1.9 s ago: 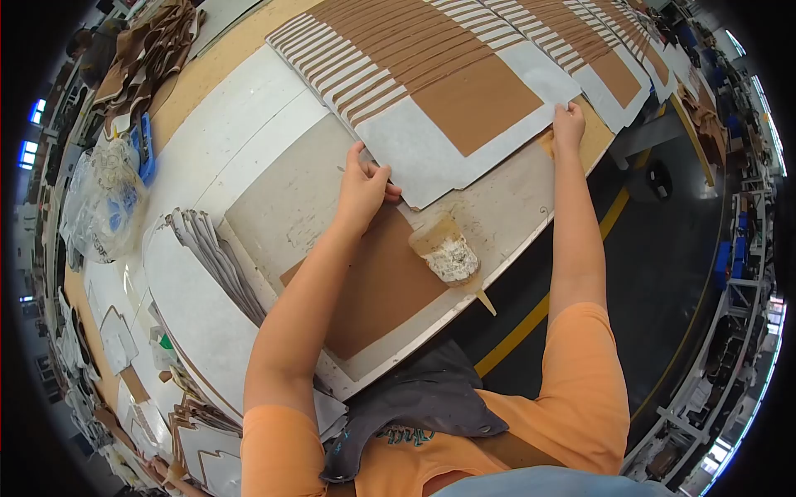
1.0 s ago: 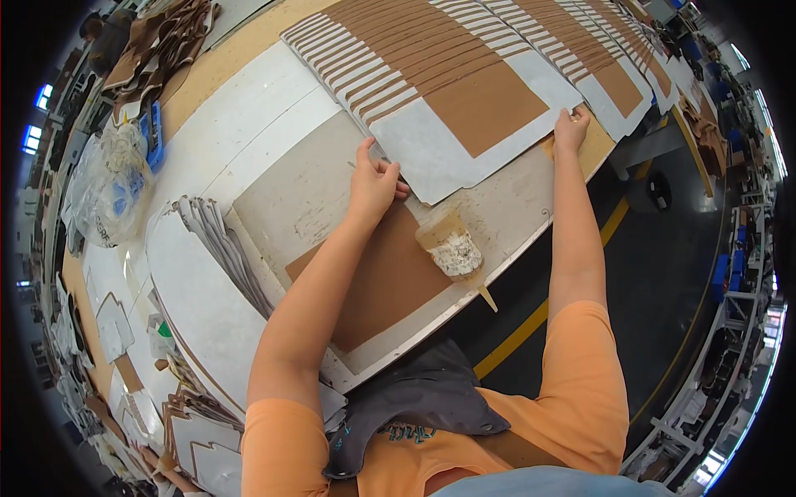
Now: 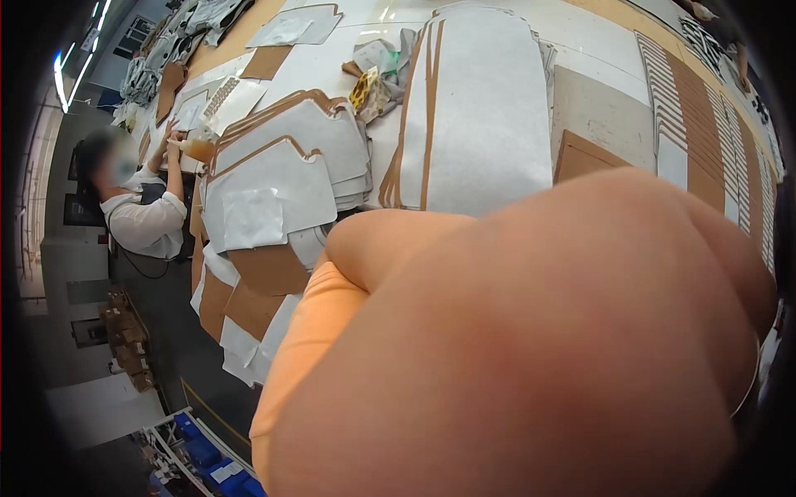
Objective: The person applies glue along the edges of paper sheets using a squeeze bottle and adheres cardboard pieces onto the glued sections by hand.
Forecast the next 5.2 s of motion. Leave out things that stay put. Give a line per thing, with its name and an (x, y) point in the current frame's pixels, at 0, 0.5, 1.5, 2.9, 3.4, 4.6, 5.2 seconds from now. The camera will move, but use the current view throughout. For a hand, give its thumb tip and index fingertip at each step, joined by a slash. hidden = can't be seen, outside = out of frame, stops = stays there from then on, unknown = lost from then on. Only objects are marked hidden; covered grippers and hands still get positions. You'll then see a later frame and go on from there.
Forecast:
left hand: outside/(667, 426) outside unknown

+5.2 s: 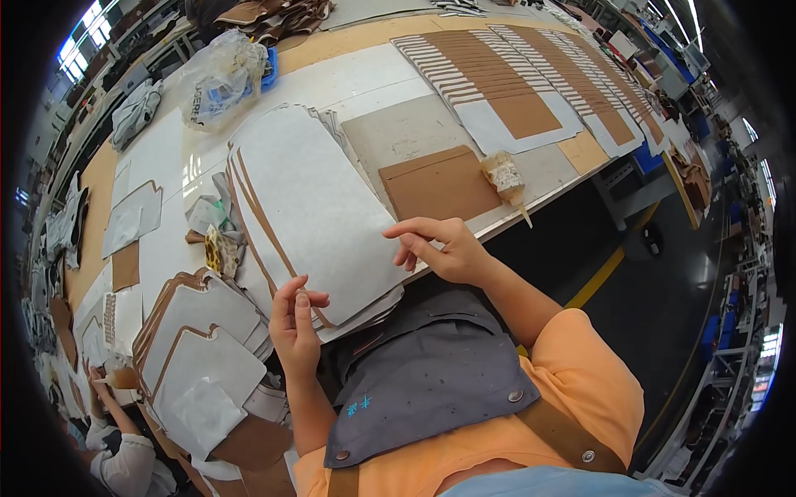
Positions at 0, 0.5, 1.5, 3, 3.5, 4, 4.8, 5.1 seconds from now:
glue squeeze bottle: (504, 178) (504, 178) (509, 181) (435, 146) (325, 97) (239, 100) (224, 106) (222, 112)
left hand: (301, 296)/(304, 277) (292, 277)/(297, 262) (347, 258)/(344, 242) (310, 282)/(286, 260) (313, 301)/(312, 282) (315, 306)/(318, 291) stops
right hand: (405, 241)/(389, 237) (465, 175)/(461, 161) (502, 166)/(504, 174) (457, 127)/(429, 136) (326, 84)/(327, 94) (231, 94)/(244, 94) (213, 103)/(230, 87) (210, 108)/(224, 95)

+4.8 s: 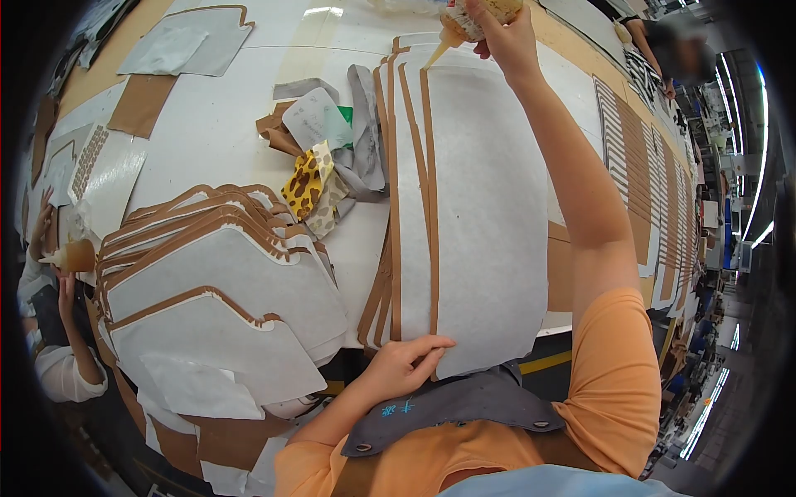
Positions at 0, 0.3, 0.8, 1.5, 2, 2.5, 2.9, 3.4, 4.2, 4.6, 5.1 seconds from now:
glue squeeze bottle: (476, 12) (473, 18) (480, 60) (485, 48) (494, 79) (500, 124) (503, 175) (502, 242) (527, 283) (510, 317) (497, 346)
left hand: (440, 352)/(452, 341) (439, 353)/(451, 342) (439, 352)/(450, 342) (441, 353)/(450, 342) (441, 350)/(452, 340) (440, 351)/(450, 340) (439, 348)/(451, 339) (437, 350)/(448, 341) (407, 374)/(427, 359) (401, 371)/(426, 359) (395, 370)/(426, 361)
right hand: outside outside (479, 39)/(482, 43) (483, 27)/(486, 26) (495, 67)/(496, 67) (503, 117)/(502, 107) (510, 173)/(506, 149) (504, 251)/(507, 211) (523, 302)/(534, 253) (509, 335)/(520, 285) (501, 361)/(506, 313)

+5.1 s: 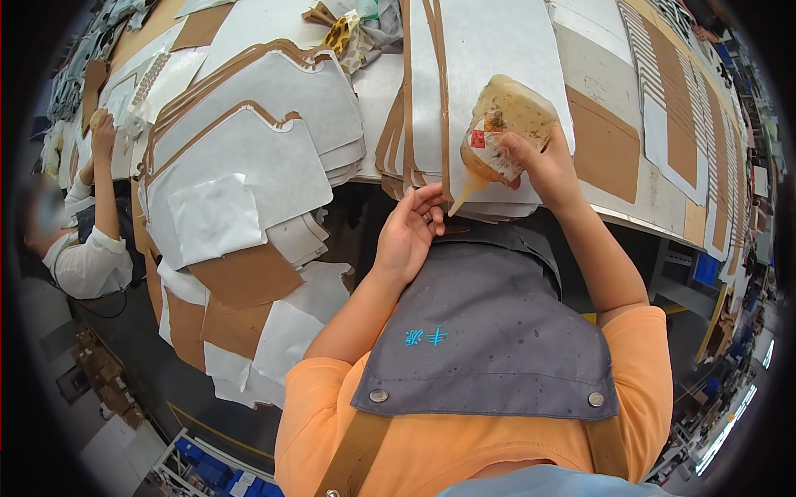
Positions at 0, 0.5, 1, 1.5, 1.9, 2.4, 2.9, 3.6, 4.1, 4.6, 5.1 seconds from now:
glue squeeze bottle: (505, 130) (518, 105) (513, 135) (536, 72) (550, 73) outside outside outside outside outside outside
left hand: (406, 189)/(441, 185) (407, 189)/(441, 184) (406, 189)/(442, 185) (409, 188)/(440, 181) (382, 184)/(408, 178) (383, 158)/(375, 138) (391, 155)/(385, 139) (392, 154)/(392, 139) stops
right hand: (506, 130)/(513, 105) (517, 108)/(527, 83) (522, 128)/(513, 112) (523, 82)/(534, 60) (577, 61)/(528, 74) outside outside outside outside outside outside

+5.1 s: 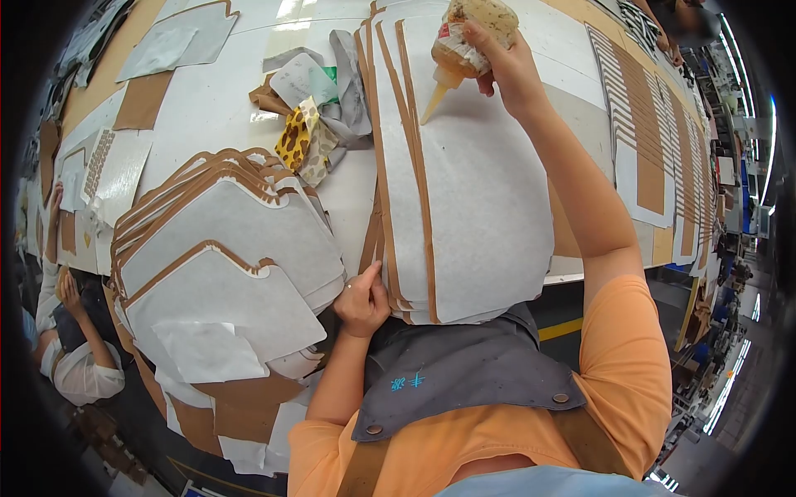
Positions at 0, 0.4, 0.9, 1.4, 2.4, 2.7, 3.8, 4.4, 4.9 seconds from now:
glue squeeze bottle: (471, 40) (485, 98) (495, 191) (493, 251) (699, 159) (719, 213) (639, 246) stops
brown rectangular cardboard piece: (563, 224) (563, 224) (563, 224) (563, 224) (563, 224) (563, 224) (583, 218) (620, 217) (704, 219)
left hand: (374, 271)/(375, 262) (374, 271)/(376, 261) (374, 270)/(375, 260) (375, 270)/(377, 260) (440, 352)/(443, 344) (490, 355)/(490, 347) (574, 321)/(579, 311) (581, 277)/(582, 246) (598, 303)/(600, 271)
right hand: (468, 25)/(467, 29) (486, 92)/(479, 86) (494, 221)/(495, 175) (480, 296)/(502, 238) (720, 202)/(707, 167) (731, 247)/(721, 211) (558, 213)/(562, 208) (651, 221)/(650, 215) (723, 231)/(721, 217)

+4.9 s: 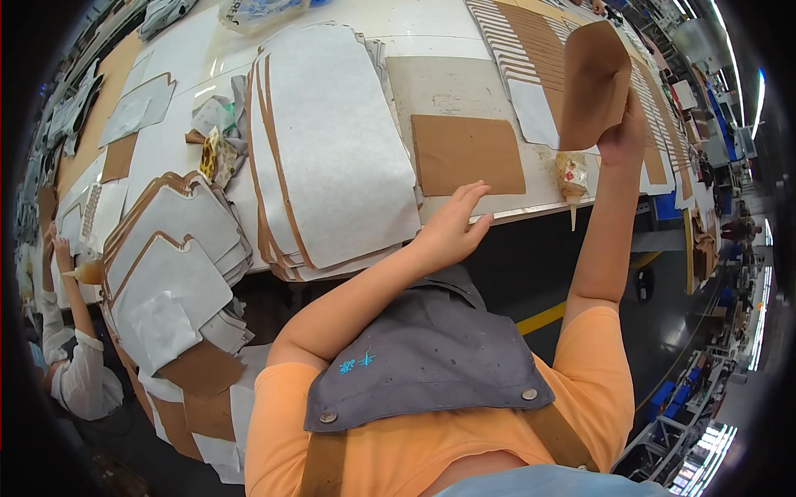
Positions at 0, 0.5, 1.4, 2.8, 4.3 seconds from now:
brown rectangular cardboard piece: (593, 84) (441, 127) (310, 127) (317, 132) (305, 125)
left hand: (490, 220)/(485, 189) (413, 217)/(431, 207) (313, 162)/(350, 150) (333, 178)/(327, 154) (353, 180)/(334, 152)
right hand: (622, 83)/(609, 69) (490, 63)/(463, 53) (302, 73)/(300, 77) (303, 81)/(303, 84) (310, 112)/(293, 105)

